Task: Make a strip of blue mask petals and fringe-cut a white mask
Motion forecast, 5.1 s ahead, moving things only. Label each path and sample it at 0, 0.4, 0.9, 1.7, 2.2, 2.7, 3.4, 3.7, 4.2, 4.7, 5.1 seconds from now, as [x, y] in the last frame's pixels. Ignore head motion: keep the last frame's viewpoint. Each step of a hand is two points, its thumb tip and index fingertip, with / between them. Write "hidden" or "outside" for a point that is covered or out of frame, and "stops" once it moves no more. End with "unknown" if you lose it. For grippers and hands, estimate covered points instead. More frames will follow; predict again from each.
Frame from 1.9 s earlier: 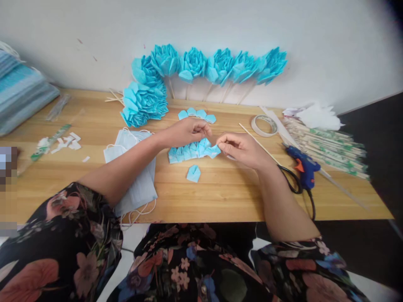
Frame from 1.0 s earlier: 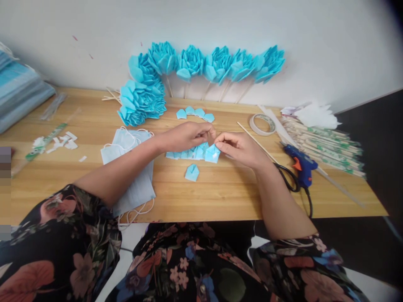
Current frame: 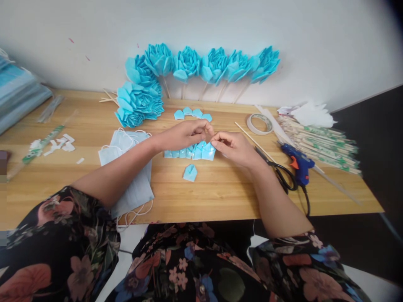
strip of blue mask petals: [186, 153] [187, 153] [190, 144] [190, 147] [189, 149] [189, 148] [189, 148] [186, 150] [200, 161] stops
folded blue mask petal: [208, 152] [207, 151] [209, 137] [209, 142] [208, 148] [208, 148] [208, 148] hidden hidden hidden hidden
folded blue mask petal: [190, 173] [190, 173] [190, 173] [190, 173] [190, 173] [190, 173] [190, 173] [190, 173] [190, 173] [199, 154] [201, 147]
left hand: [210, 140]/[211, 140] [208, 147]/[213, 138] [207, 133]/[208, 121] [207, 139]/[211, 126] [206, 140]/[213, 128] [204, 142]/[213, 126] [197, 105]/[201, 101] [174, 113]/[182, 120] [182, 143]/[187, 144] [199, 149]/[190, 157] [197, 146]/[191, 149]
right hand: [211, 143]/[213, 148] [211, 142]/[212, 148] [201, 144]/[202, 121] [211, 137]/[208, 119] [207, 143]/[205, 127] [211, 134]/[205, 124] [207, 136]/[203, 125] [199, 148]/[195, 147] [192, 166]/[191, 167] [206, 151]/[202, 146] [212, 140]/[204, 129]

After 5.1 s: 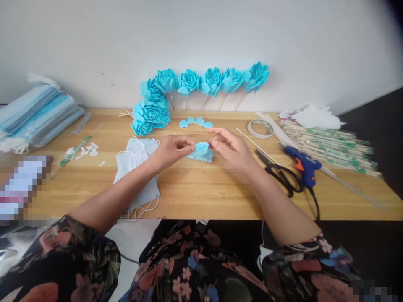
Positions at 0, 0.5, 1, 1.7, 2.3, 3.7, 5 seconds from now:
folded blue mask petal: [201, 149] [202, 152] [200, 153] [201, 154] [203, 151] [199, 145] [193, 144]
right hand: [211, 142]/[204, 133] [204, 148]/[207, 152] [203, 151]/[205, 155] [202, 154]/[205, 157] [204, 147]/[204, 153] [205, 145]/[206, 152] [201, 149]/[199, 155]

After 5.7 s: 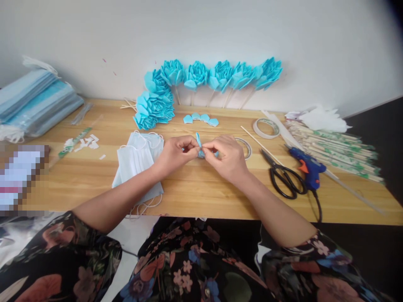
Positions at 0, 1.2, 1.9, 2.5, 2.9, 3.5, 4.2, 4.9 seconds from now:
right hand: [206, 147]/[205, 154] [208, 144]/[206, 151] [204, 144]/[203, 147] [204, 144]/[202, 149] [206, 147]/[204, 155] [205, 147]/[204, 152] [209, 143]/[207, 149] [212, 142]/[210, 146]

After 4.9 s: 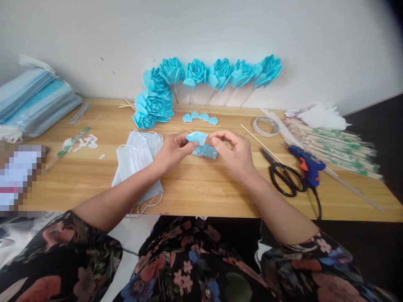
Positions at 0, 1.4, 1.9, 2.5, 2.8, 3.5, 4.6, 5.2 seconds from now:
left hand: [202, 143]/[193, 149] [204, 144]/[194, 150] [202, 142]/[193, 155] [200, 142]/[191, 153] [201, 142]/[196, 152] [205, 142]/[193, 148] [201, 143]/[193, 151] [195, 136]/[191, 146]
right hand: [212, 140]/[209, 145] [207, 142]/[204, 145] [206, 143]/[200, 147] [205, 144]/[205, 146] [205, 146]/[208, 150] [205, 144]/[203, 149] [208, 147]/[206, 151] [214, 139]/[212, 143]

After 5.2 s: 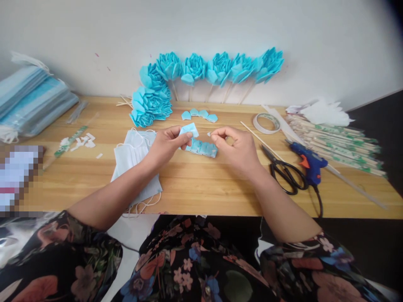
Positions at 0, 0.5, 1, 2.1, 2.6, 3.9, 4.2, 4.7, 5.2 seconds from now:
folded blue mask petal: hidden hidden hidden [212, 150] [212, 150] hidden hidden [211, 151] [210, 141]
folded blue mask petal: [190, 131] [197, 139] [199, 146] [229, 133] [225, 132] [219, 143] [218, 144] [252, 145] [233, 143]
left hand: [194, 133]/[190, 145] [204, 141]/[202, 150] [205, 149]/[200, 155] unknown
right hand: [213, 136]/[211, 141] [208, 141]/[208, 148] [209, 143]/[204, 138] [234, 126]/[233, 114] [229, 124]/[229, 108] [224, 131]/[224, 138] [223, 132]/[223, 138] [261, 134]/[260, 140] [238, 130]/[238, 137]

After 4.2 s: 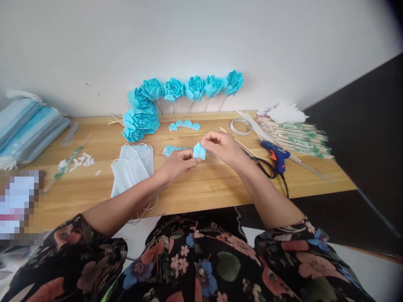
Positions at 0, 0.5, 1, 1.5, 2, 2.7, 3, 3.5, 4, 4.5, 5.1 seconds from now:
strip of blue mask petals: [176, 151] [189, 156] [181, 153] [180, 155] [180, 155] [180, 155] [180, 155] [180, 155] [180, 155] [180, 156] [182, 150]
folded blue mask petal: hidden [198, 156] [195, 148] [193, 151] [193, 151] [193, 151] [193, 151] [191, 152] [191, 152] [191, 154] [190, 146]
folded blue mask petal: [200, 151] [225, 149] [212, 149] [200, 170] [200, 170] [205, 162] [200, 151] [198, 151] [198, 151] [198, 152] [198, 142]
left hand: [203, 161]/[195, 166] [198, 148]/[197, 149] [194, 141]/[191, 142] [193, 142]/[193, 142] [194, 143]/[196, 143] [194, 145]/[198, 144] [195, 144]/[198, 142] [196, 144]/[198, 142] [196, 144]/[198, 143] [196, 147]/[202, 139] [194, 138]/[198, 129]
right hand: [202, 141]/[203, 146] [229, 140]/[231, 145] [213, 139]/[215, 144] [211, 158]/[206, 160] [219, 156]/[214, 156] [206, 156]/[208, 158] [201, 145]/[203, 141] [199, 145]/[200, 140] [199, 146]/[199, 142] [199, 145]/[198, 141] [193, 148]/[195, 134]

